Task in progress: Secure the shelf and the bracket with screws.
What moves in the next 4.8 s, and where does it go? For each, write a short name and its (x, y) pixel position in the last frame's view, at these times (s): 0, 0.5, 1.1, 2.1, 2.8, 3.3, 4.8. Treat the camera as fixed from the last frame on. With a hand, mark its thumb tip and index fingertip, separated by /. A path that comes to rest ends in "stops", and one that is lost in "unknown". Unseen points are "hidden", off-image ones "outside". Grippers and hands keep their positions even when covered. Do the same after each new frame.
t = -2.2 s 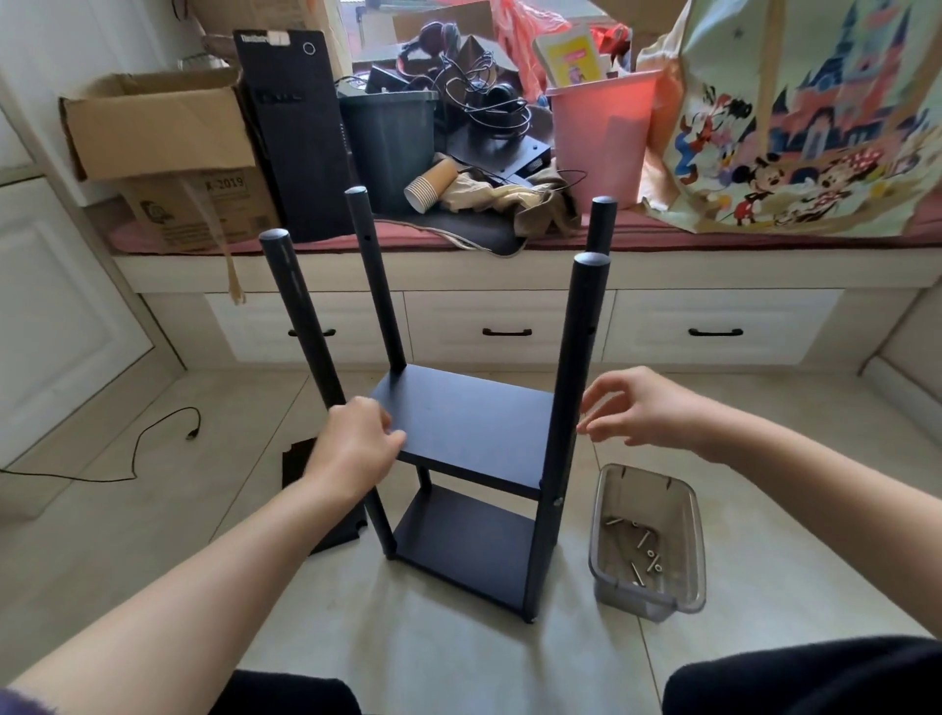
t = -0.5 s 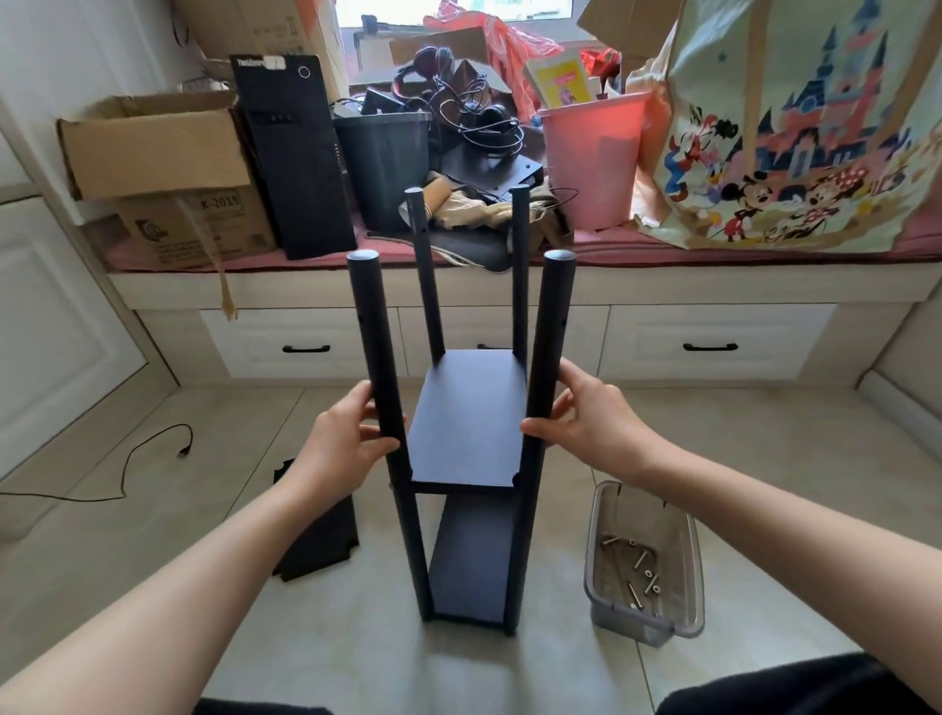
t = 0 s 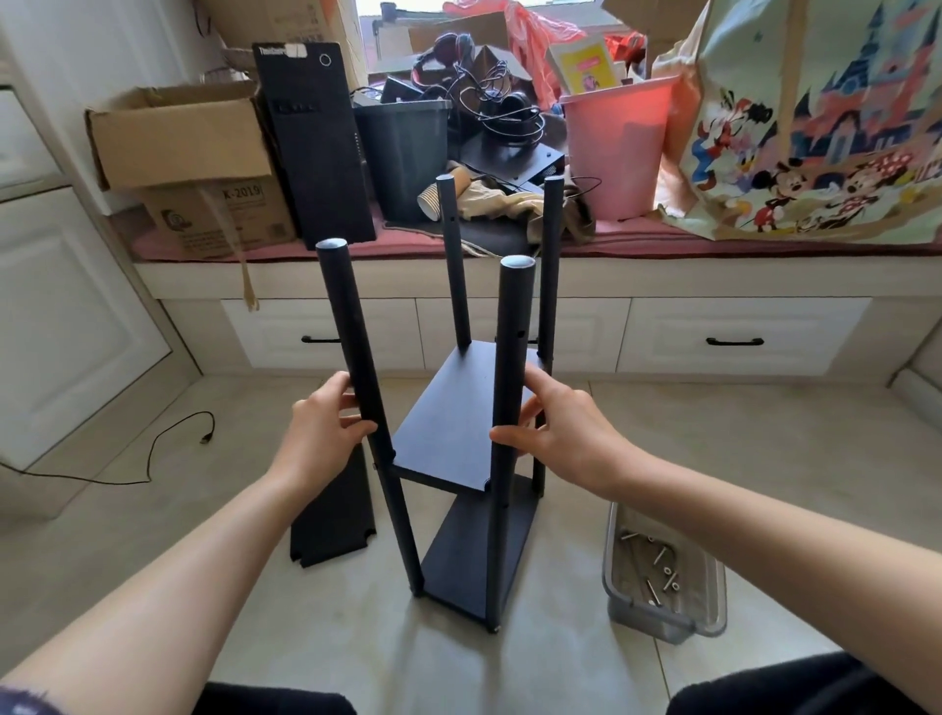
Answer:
black metal shelf rack: (459, 417) (463, 417) (470, 414) (479, 408) (502, 398) stops
left hand: (368, 426)/(370, 388) (441, 465)/(440, 472) (487, 494)/(495, 429) (531, 514)/(504, 442) (561, 467)/(526, 421) (558, 467)/(527, 421) (552, 496)/(539, 446)
right hand: (490, 428)/(490, 365) (492, 428)/(492, 400) (514, 430)/(502, 386) (529, 412)/(530, 392) (586, 406)/(591, 390) (643, 558)/(645, 557) (591, 490)/(588, 493)

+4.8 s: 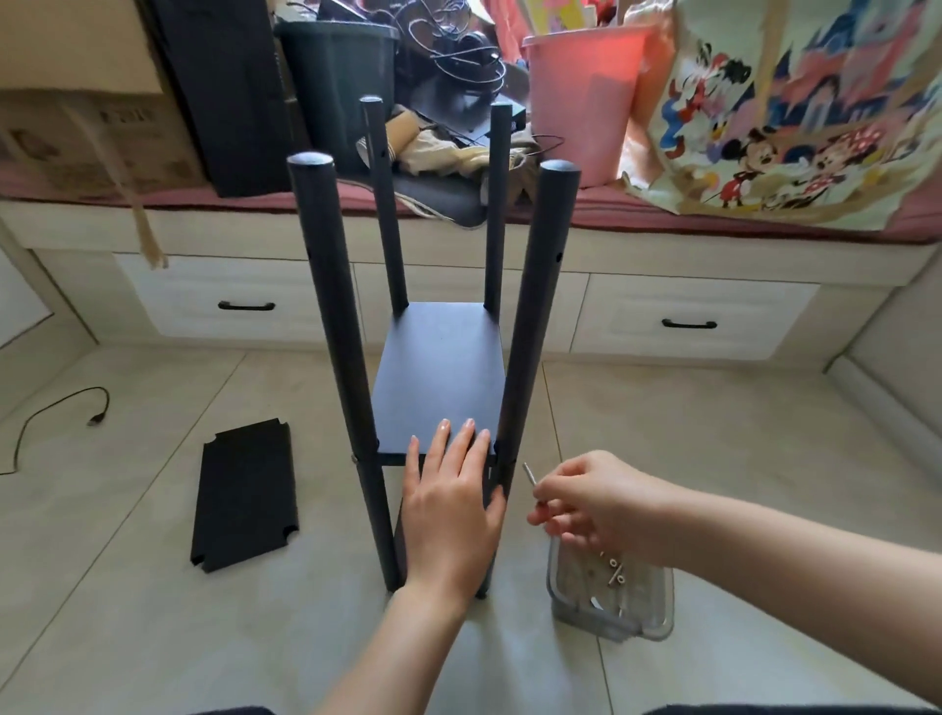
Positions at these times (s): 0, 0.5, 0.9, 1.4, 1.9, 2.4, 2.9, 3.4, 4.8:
silver screw: (530, 476) (528, 477) (522, 480) (522, 471) (522, 465) (517, 459) stops
left hand: (493, 497)/(480, 440) (487, 474)/(476, 468) (482, 441)/(485, 442) (485, 440)/(496, 448) (487, 441)/(494, 449) (486, 440)/(501, 450) stops
right hand: (536, 494)/(533, 498) (533, 487)/(530, 497) (526, 488)/(523, 499) (525, 472)/(527, 486) (527, 467)/(530, 480) (516, 462)/(519, 474) stops

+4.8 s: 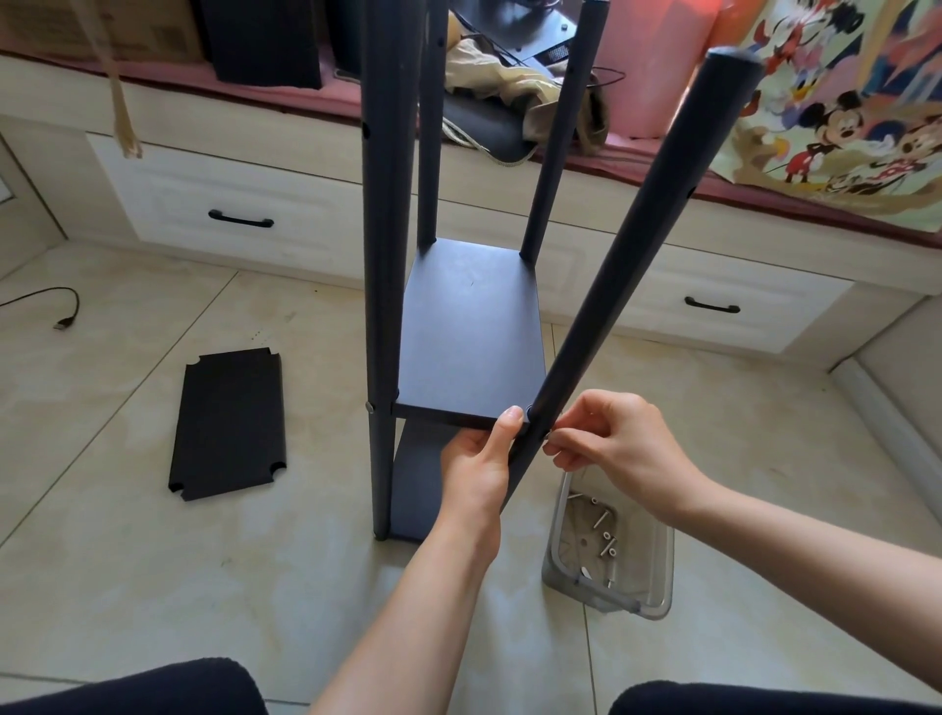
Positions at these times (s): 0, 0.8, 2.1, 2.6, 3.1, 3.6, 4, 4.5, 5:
black metal shelf rack: (471, 330) (473, 331) (471, 328) (462, 329) (471, 332) (488, 330) (491, 332) (488, 331) (472, 330)
small silver nut: hidden hidden hidden hidden hidden hidden hidden (590, 522) (547, 435)
left hand: (519, 408)/(535, 421) (531, 459)/(515, 401) (543, 424)/(535, 390) (529, 435)/(506, 384) (518, 430)/(499, 393) (520, 426)/(499, 399) (524, 425)/(500, 400) (526, 431)/(505, 395) (541, 432)/(527, 373)
right hand: (553, 437)/(559, 439) (541, 435)/(538, 399) (520, 392)/(515, 402) (513, 391)/(507, 404) (604, 517)/(597, 522) (589, 572)/(582, 572) (590, 570)/(577, 562) (591, 524)/(592, 522) (551, 429)/(539, 437)

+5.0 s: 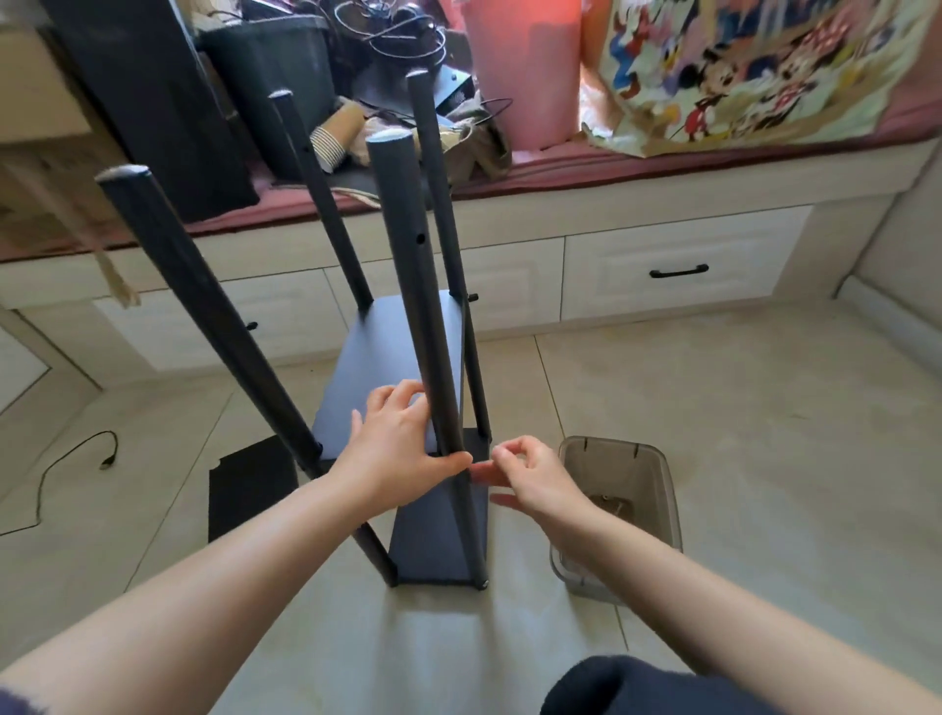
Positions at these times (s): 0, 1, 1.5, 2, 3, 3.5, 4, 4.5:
black metal shelf rack: (395, 376) (311, 352) (272, 412) (256, 489) (262, 510) (262, 511) (264, 510) (276, 530)
small silver nut: (495, 450) (381, 419) (353, 422) (336, 476) (334, 510) (334, 520) (337, 527) (346, 567)
left hand: (473, 450)/(456, 399) (323, 417)/(329, 358) (282, 467)/(270, 419) (282, 548)/(257, 508) (291, 587)/(282, 579) (285, 591)/(254, 558) (292, 599)/(299, 541) (309, 631)/(309, 571)
right hand: (496, 443)/(488, 454) (379, 417)/(372, 421) (352, 423)/(349, 424) (332, 478)/(333, 485) (331, 508)/(334, 515) (331, 516)/(335, 524) (335, 525)/(337, 531) (339, 570)/(349, 570)

